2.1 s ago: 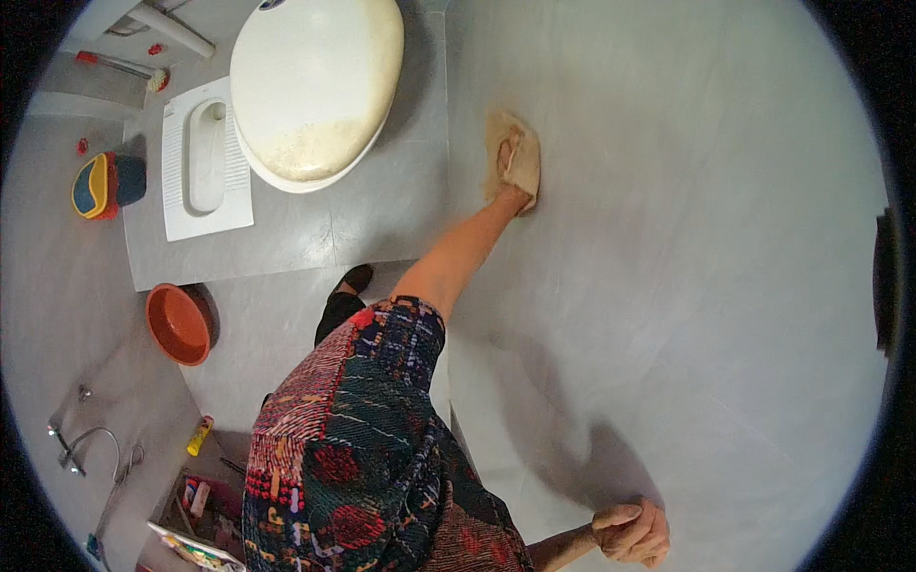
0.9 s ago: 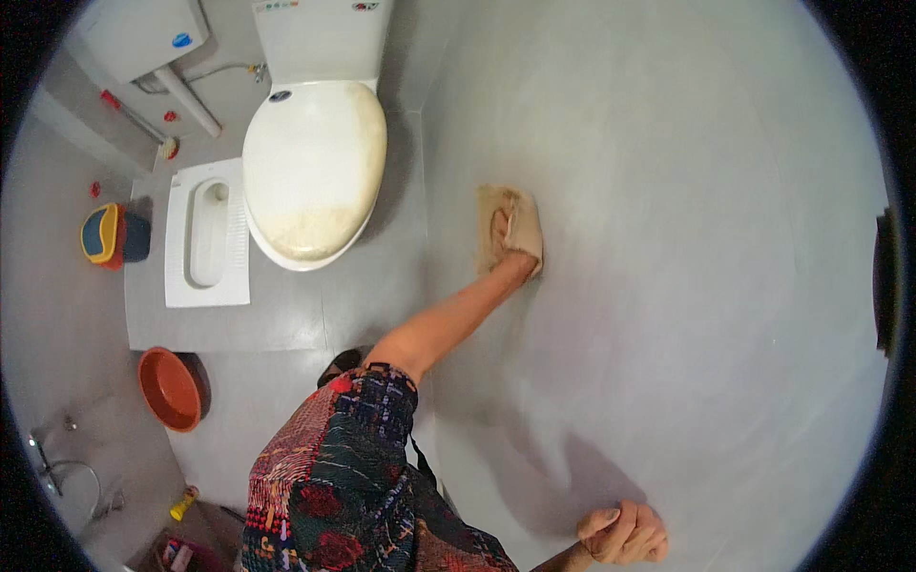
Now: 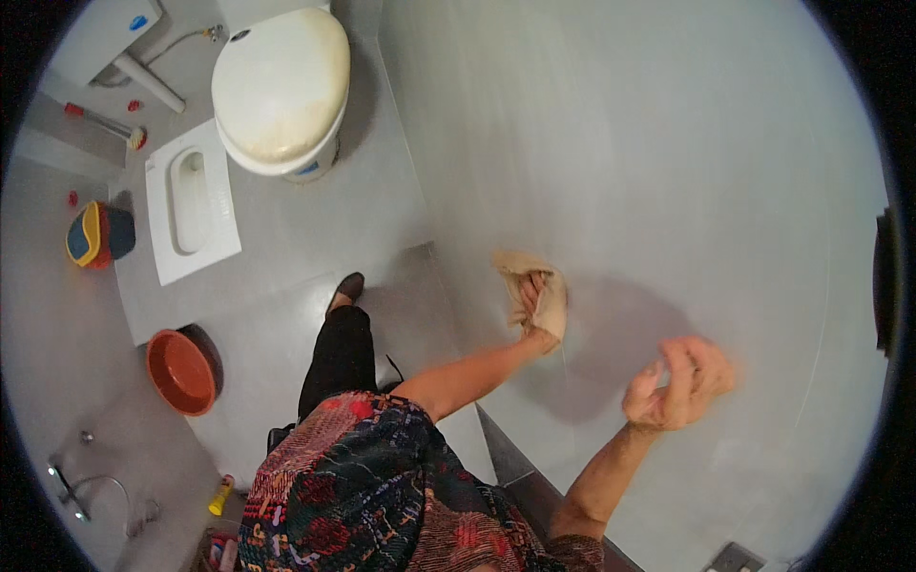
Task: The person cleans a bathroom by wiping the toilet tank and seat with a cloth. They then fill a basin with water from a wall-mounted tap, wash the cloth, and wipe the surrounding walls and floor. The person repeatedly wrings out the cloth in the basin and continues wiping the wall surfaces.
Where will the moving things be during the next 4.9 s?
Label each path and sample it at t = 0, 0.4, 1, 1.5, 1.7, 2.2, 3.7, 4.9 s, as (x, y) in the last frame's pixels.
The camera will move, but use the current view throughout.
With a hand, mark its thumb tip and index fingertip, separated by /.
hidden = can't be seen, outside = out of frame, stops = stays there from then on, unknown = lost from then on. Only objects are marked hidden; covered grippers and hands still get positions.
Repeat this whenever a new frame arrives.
beige cloth: (534, 293) (581, 338) (558, 279) (716, 370) (762, 218) (676, 170) (578, 279) (610, 304)
left hand: (559, 296)/(532, 271) (610, 354)/(605, 324) (591, 251)/(560, 228) (707, 425)/(734, 401) (771, 289)/(790, 242) (724, 183)/(708, 123) (612, 255)/(576, 226) (648, 289)/(618, 256)
right hand: (659, 362)/(666, 347) (612, 425)/(618, 415) (619, 434)/(633, 424) (630, 458)/(655, 451) (657, 466)/(684, 465) (650, 462)/(674, 457) (647, 527)/(651, 526) (642, 525)/(647, 524)

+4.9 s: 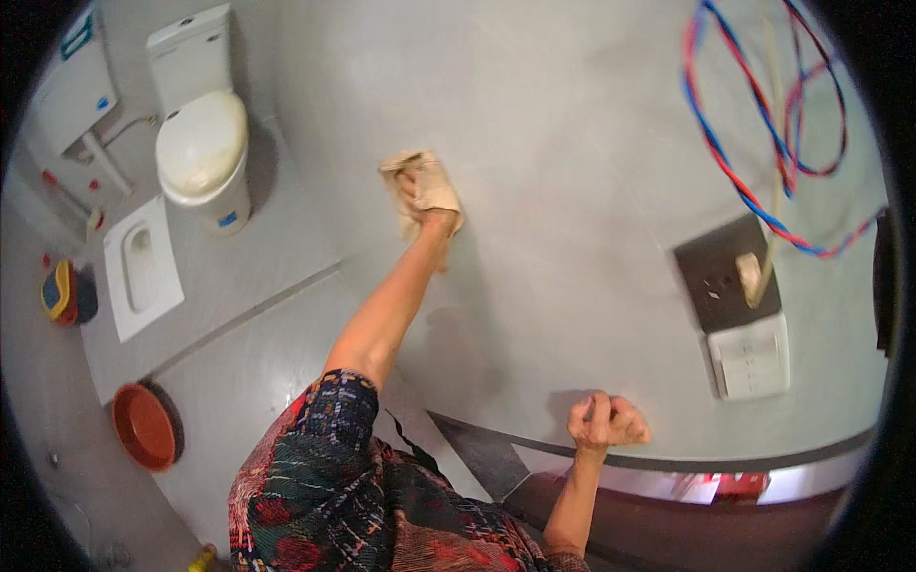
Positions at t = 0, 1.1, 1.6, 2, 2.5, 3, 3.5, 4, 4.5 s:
beige cloth: (424, 192) (577, 304) (430, 237) (514, 324) (599, 406) (494, 257) (671, 419) (685, 421) (740, 417)
left hand: (444, 164)/(412, 155) (599, 336)/(608, 281) (448, 213)/(433, 203) (511, 332)/(539, 318) (613, 447)/(630, 413) (549, 270)/(533, 243) (674, 448)/(701, 433) (688, 454)/(711, 433) (741, 450)/(768, 415)
right hand: (591, 400)/(597, 398) (611, 446)/(624, 434) (609, 407)/(615, 403) (601, 424)/(608, 414) (653, 462)/(668, 448) (650, 445)/(666, 440) (651, 508)/(673, 497) (622, 517)/(636, 508) (624, 508)/(628, 504)

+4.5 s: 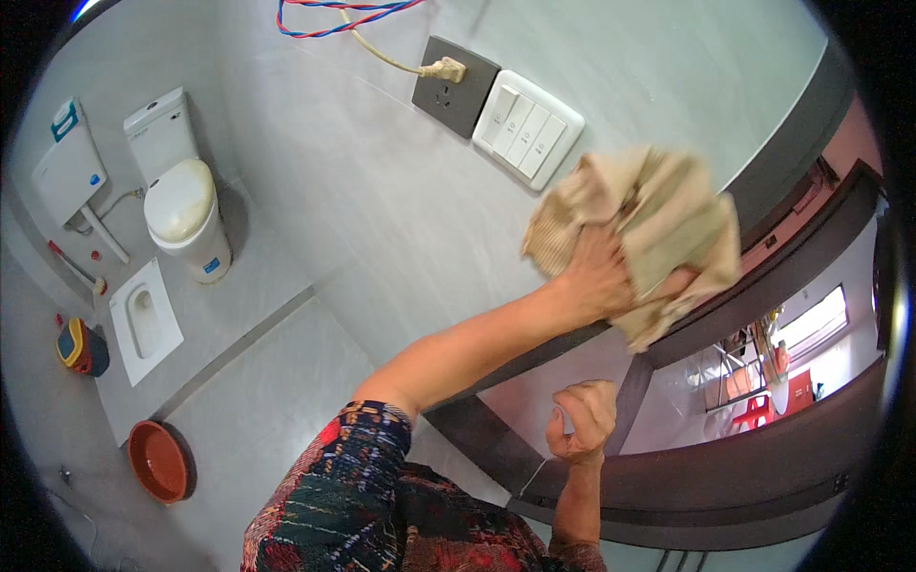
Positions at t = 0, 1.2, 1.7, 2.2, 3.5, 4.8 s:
beige cloth: (640, 236) (628, 102) (669, 166) (632, 136) outside (378, 114)
left hand: (676, 283)/(679, 218) (673, 162)/(673, 100) (713, 201)/(711, 150) (702, 162)/(691, 133) outside (404, 120)/(405, 107)
right hand: (560, 408)/(562, 400) (529, 421)/(530, 419) (518, 412)/(519, 411) (510, 413)/(509, 412) (498, 302)/(507, 284) (498, 302)/(504, 299)

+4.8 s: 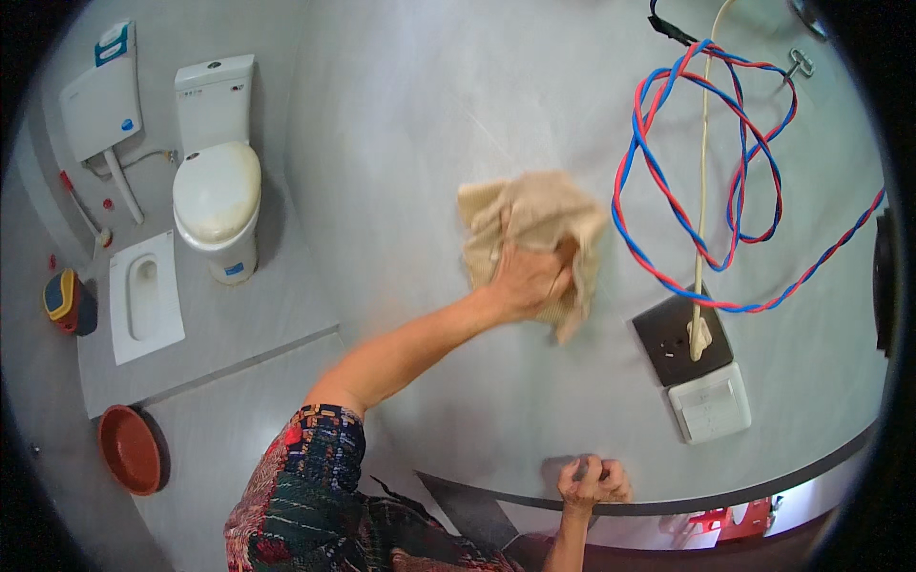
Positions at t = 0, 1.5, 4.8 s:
beige cloth: (534, 243) (526, 419) (463, 434)
left hand: (567, 271)/(564, 247) (551, 444)/(546, 409) (463, 422)/(460, 422)
right hand: (583, 463)/(590, 463) (574, 467)/(577, 468) (548, 460)/(579, 449)

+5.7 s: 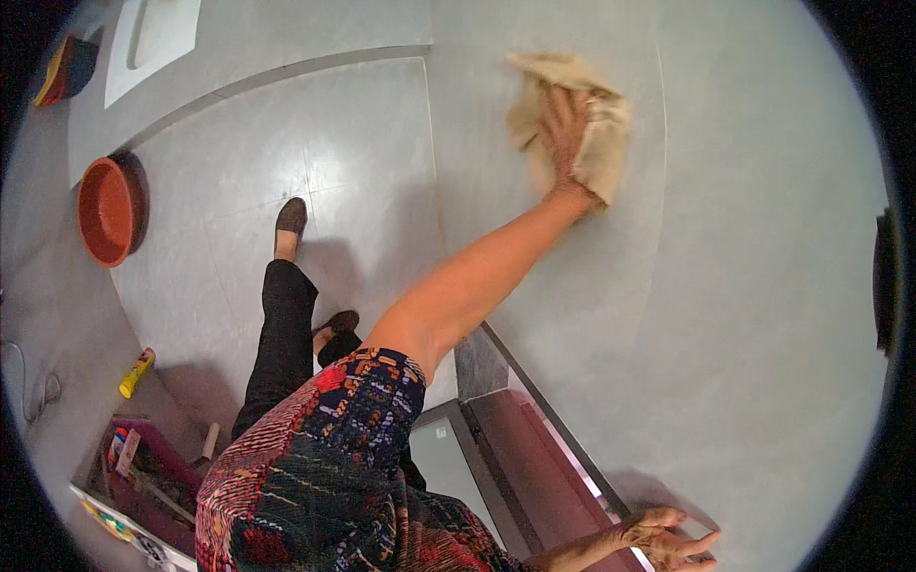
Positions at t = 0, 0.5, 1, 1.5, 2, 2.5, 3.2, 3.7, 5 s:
beige cloth: (575, 126) (506, 294) (594, 284) (536, 333) (496, 298) (603, 392) (562, 282) (601, 349) (162, 202)
left hand: (614, 112)/(587, 86) (498, 277)/(501, 266) (630, 324)/(612, 277) (568, 344)/(556, 323) (506, 310)/(501, 297) (630, 437)/(641, 411) (581, 329)/(578, 290) (580, 474)/(592, 407) (84, 246)/(100, 226)
right hand: (694, 505)/(725, 520) (692, 505)/(720, 519) (690, 484)/(715, 489) (689, 485)/(713, 490) (693, 482)/(713, 489) (670, 484)/(700, 487) (669, 478)/(697, 476) (681, 415)/(705, 353) (123, 158)/(130, 158)

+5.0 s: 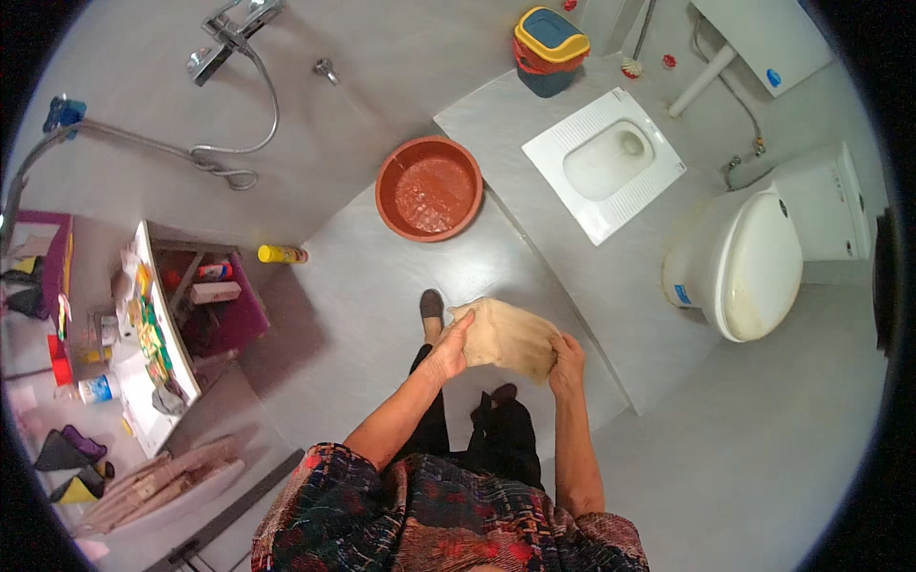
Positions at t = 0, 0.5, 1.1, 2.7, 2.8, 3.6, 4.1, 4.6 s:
beige cloth: (505, 337) (435, 259) (436, 213) (436, 213) (436, 213) (436, 213) (522, 214) (512, 198)
orange plastic basin: (429, 189) (429, 189) (429, 189) (444, 194) (462, 192) (547, 210) stops
left hand: (474, 312)/(489, 314) (403, 226)/(408, 226) (363, 212)/(347, 207) (398, 229)/(393, 228) (412, 225)/(407, 223) (492, 223)/(491, 220) (507, 200)/(507, 197) (518, 180)/(535, 191)
right hand: (554, 336)/(551, 332) (467, 239)/(468, 237) (472, 234)/(478, 226) (481, 225)/(484, 214) (500, 229)/(503, 220) (582, 256)/(589, 250) (536, 214)/(550, 202) (491, 205)/(499, 203)

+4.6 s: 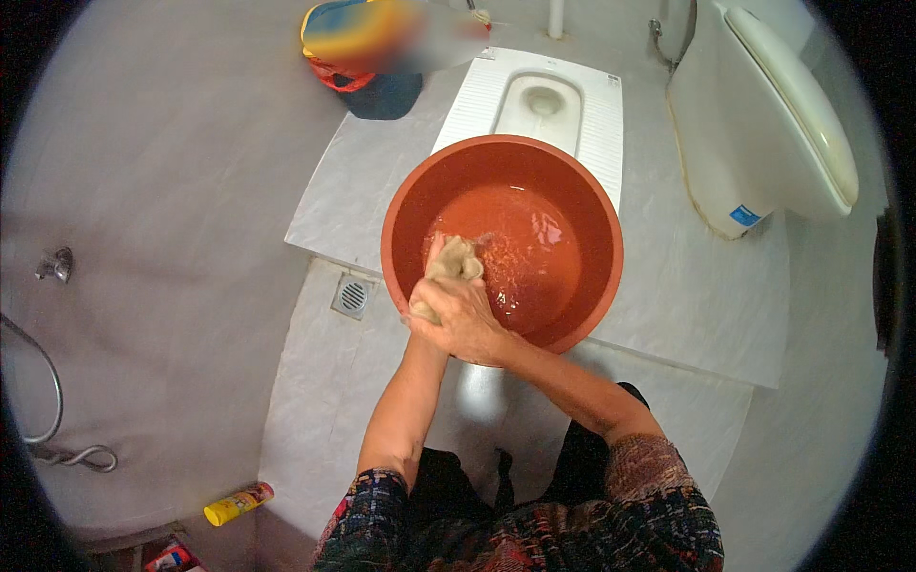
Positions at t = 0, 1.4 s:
beige cloth: (451, 272) (485, 258)
left hand: (434, 240)/(472, 236) (425, 252)/(453, 261)
right hand: (413, 315)/(425, 302) (522, 218)/(529, 212)

